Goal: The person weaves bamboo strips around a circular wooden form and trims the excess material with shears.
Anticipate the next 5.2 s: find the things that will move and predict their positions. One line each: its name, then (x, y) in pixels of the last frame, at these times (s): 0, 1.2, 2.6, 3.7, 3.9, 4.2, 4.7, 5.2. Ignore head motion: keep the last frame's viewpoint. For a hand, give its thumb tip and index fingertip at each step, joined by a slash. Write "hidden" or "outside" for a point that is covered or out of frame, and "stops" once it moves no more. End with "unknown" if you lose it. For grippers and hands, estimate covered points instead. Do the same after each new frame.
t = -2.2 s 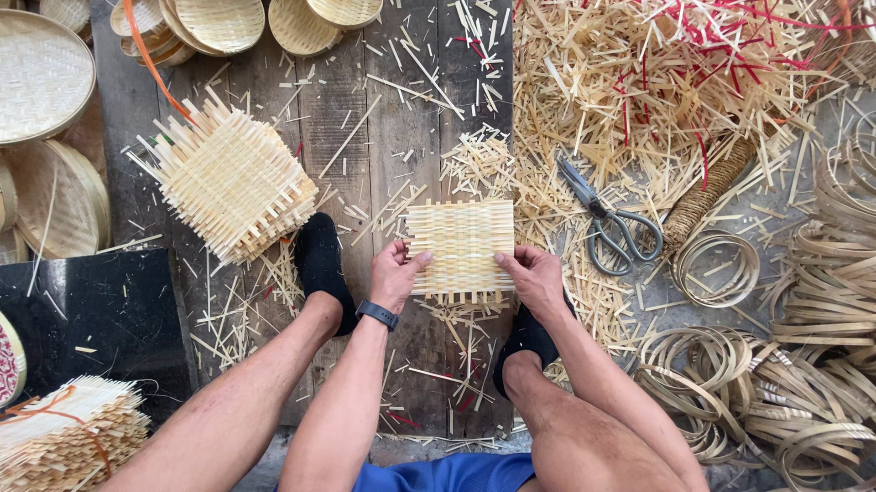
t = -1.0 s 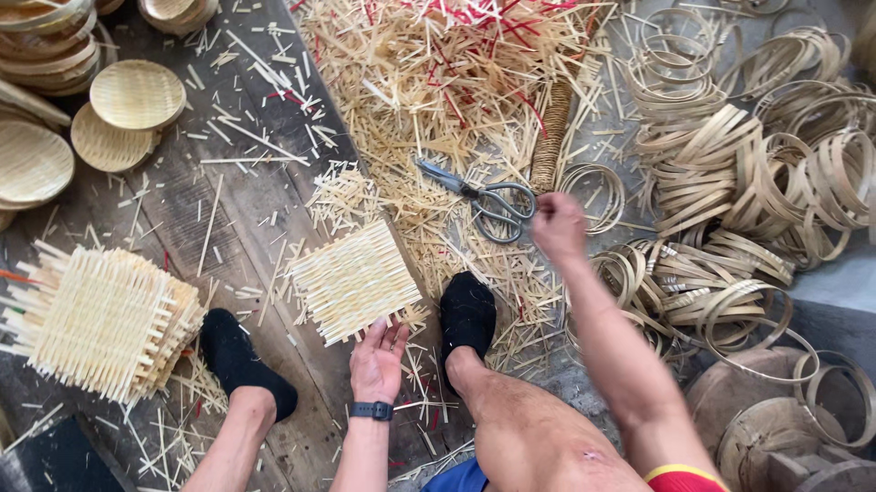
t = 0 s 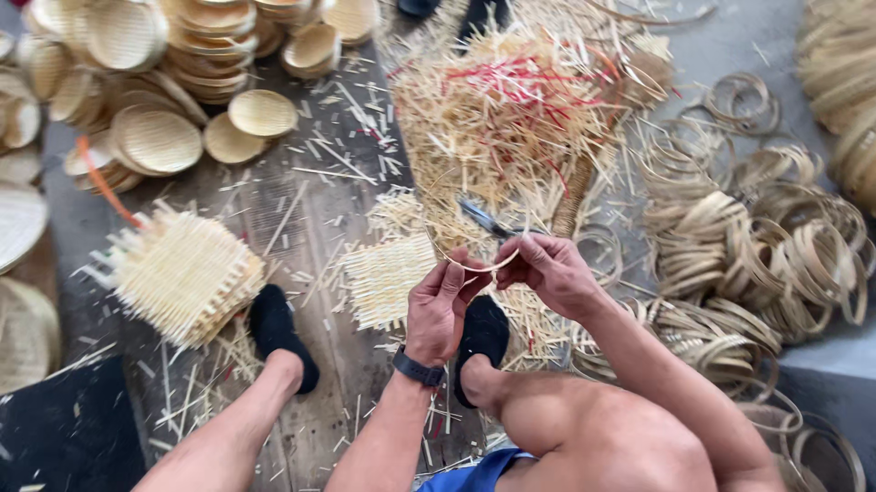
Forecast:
thin bamboo ring: (479, 243) (460, 363) (397, 311) (391, 277) (405, 277) (405, 274) (403, 274) (411, 284)
left hand: (455, 271)/(468, 254) (371, 249)/(395, 303) (349, 254)/(352, 277) (358, 262)/(355, 263) (379, 280)/(374, 273) (380, 280)/(374, 271) (376, 278)/(370, 271) (386, 287)/(379, 281)
right hand: (526, 241)/(503, 252) (414, 296)/(409, 294) (419, 224)/(440, 265) (422, 258)/(422, 257) (435, 264)/(441, 260) (437, 263)/(440, 255) (433, 260)/(436, 254) (439, 266)/(443, 263)

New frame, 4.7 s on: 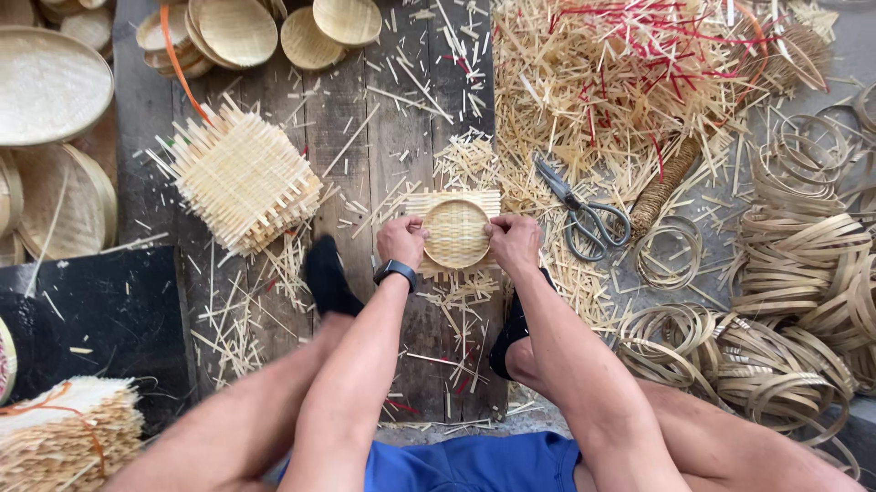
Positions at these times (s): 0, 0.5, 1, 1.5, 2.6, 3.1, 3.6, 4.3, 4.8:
small woven bamboo mat: (454, 231) (454, 231) (454, 231) (457, 228) (466, 235) (468, 228) (461, 224) (453, 223) (486, 308)
thin bamboo ring: (456, 234) (459, 245) (459, 239) (458, 233) (464, 241) (465, 233) (456, 235) (455, 231) (488, 216)
left hand: (424, 231)/(419, 222) (429, 242)/(423, 234) (427, 236)/(420, 231) (428, 231)/(422, 225) (465, 207)/(462, 207) (460, 199)/(458, 200) (463, 242)/(462, 240) (461, 231)/(462, 234) (475, 270)/(484, 263)
right hand: (489, 226)/(494, 221) (493, 234)/(497, 232) (491, 233)/(498, 229) (494, 220)/(499, 217) (497, 223)/(497, 227) (490, 218)/(497, 221) (488, 219)/(492, 218) (483, 216)/(490, 218) (533, 189)/(543, 193)

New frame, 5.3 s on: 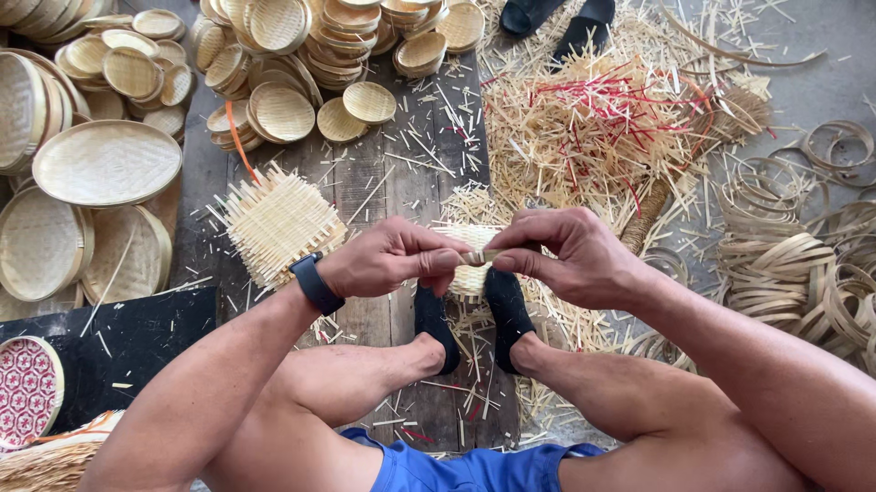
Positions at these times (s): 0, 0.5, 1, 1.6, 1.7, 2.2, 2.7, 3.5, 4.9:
small woven bamboo mat: (468, 262) (468, 262) (468, 262) (468, 262) (468, 262) (468, 262) (468, 262) (468, 262) (456, 246)
thin bamboo ring: (475, 257) (473, 270) (474, 273) (476, 272) (470, 278) (455, 281) (457, 282) hidden hidden
thin bamboo ring: hidden hidden hidden hidden hidden hidden hidden (710, 253) (656, 269)
left hand: (452, 260)/(473, 261) (455, 276)/(469, 279) (454, 279)/(474, 277) (443, 276)/(452, 290) (436, 280)/(445, 298) (392, 252)/(413, 245) (317, 208)/(337, 248) (357, 257)/(353, 238) (433, 290)/(446, 272)
right hand: (498, 266)/(491, 256) (496, 277)/(482, 265) (498, 280)/(483, 264) (510, 273)/(496, 264) (507, 282)/(492, 273) (507, 292)/(491, 295) (575, 258)/(562, 262) (795, 236)/(787, 210) (629, 300)/(652, 286)

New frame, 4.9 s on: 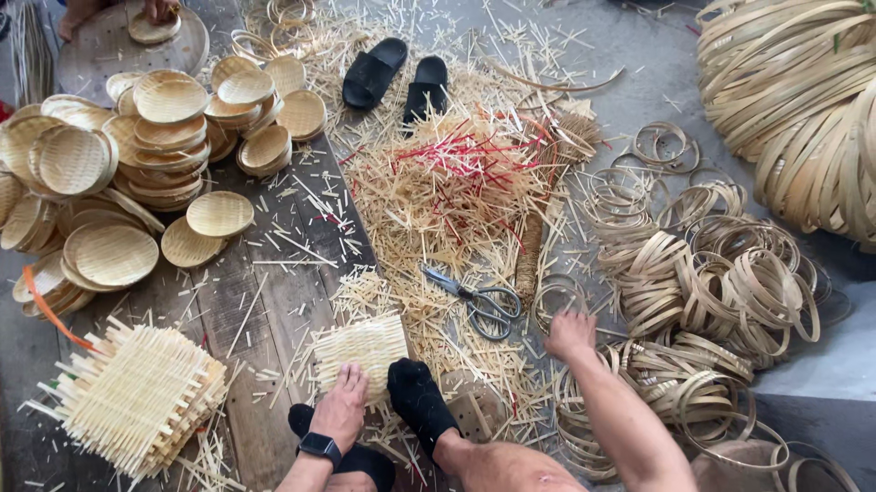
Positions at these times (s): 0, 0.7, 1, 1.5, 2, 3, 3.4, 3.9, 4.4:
small woven bamboo mat: (361, 353) (364, 357) (365, 352) (360, 376) stops
thin bamboo ring: (560, 303) (556, 318) (568, 307) (555, 336) (488, 387) (347, 369) (359, 389) (366, 371) (377, 371)
left hand: (355, 399)/(363, 373) (365, 395)/(364, 370) (364, 391)/(363, 369) (376, 371)/(370, 353) (442, 334)/(456, 341) (284, 347)/(300, 358) (317, 348)/(316, 378) (318, 341)/(325, 358) (348, 374)/(345, 375)
right hand: (547, 339)/(562, 319) (577, 320)/(580, 318) (578, 324)/(579, 318) (576, 313)/(564, 303) (470, 344)/(466, 332) (384, 308)/(384, 334) (375, 322)/(401, 351) (385, 322)/(400, 347) (404, 360)/(408, 354)

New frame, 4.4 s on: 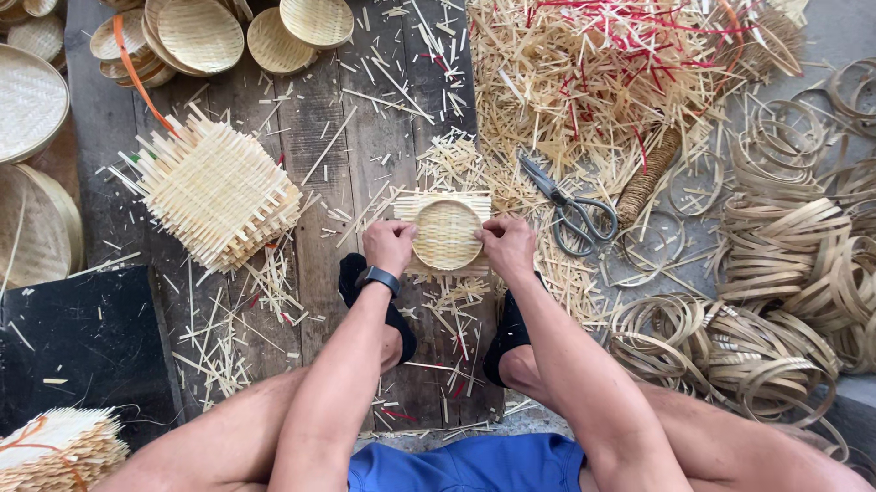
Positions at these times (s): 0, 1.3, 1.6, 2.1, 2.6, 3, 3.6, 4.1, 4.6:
small woven bamboo mat: (446, 232) (446, 232) (446, 232) (454, 228) (450, 221) (448, 223) (444, 226) (456, 232) (477, 270)
thin bamboo ring: (448, 234) (445, 237) (442, 236) (452, 235) (447, 229) (445, 234) (441, 230) (446, 223) (452, 257)
metal shears: (564, 204) (564, 204) (564, 204) (564, 204) (564, 204) (564, 204) (564, 204) (564, 204) (556, 221)
left hand: (414, 226)/(411, 226) (414, 234)/(407, 231) (413, 231)/(405, 231) (448, 202)/(448, 194) (445, 192)/(441, 196) (444, 197)/(441, 198) (419, 201)/(417, 210) (434, 206)/(430, 191) (455, 291)/(456, 271)
right hand: (478, 232)/(484, 227) (475, 227)/(480, 222) (470, 228)/(477, 222) (457, 250)/(456, 277) (445, 253)/(443, 275) (469, 210)/(474, 216) (471, 210)/(477, 214) (688, 177)/(687, 179) (579, 259)/(584, 233)

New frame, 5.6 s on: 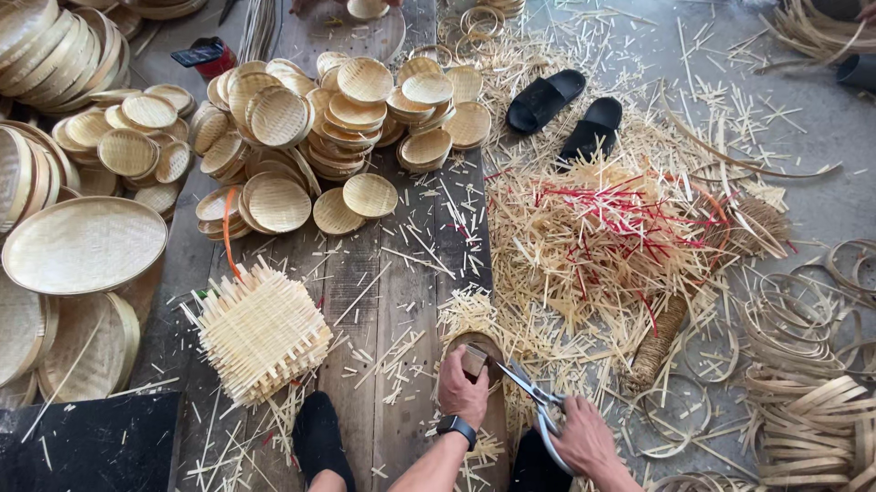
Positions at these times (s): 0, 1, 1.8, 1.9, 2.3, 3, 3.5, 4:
metal shears: (538, 395) (529, 362) (538, 365) (534, 364) (532, 364) (539, 367) (542, 369) (552, 368)
left hand: (484, 367)/(462, 347) (488, 373)/(470, 347) (494, 373)/(464, 341) (492, 371)/(470, 345) (486, 380)/(483, 349) (482, 383)/(482, 351) (480, 384)/(480, 354) (487, 384)/(485, 358)
right hand: (534, 422)/(567, 411) (547, 380)/(566, 368) (565, 378)/(578, 372) (550, 381)/(573, 365) (549, 384)/(573, 363) (568, 379)/(579, 376) (573, 382)/(582, 374) (569, 374)/(588, 376)

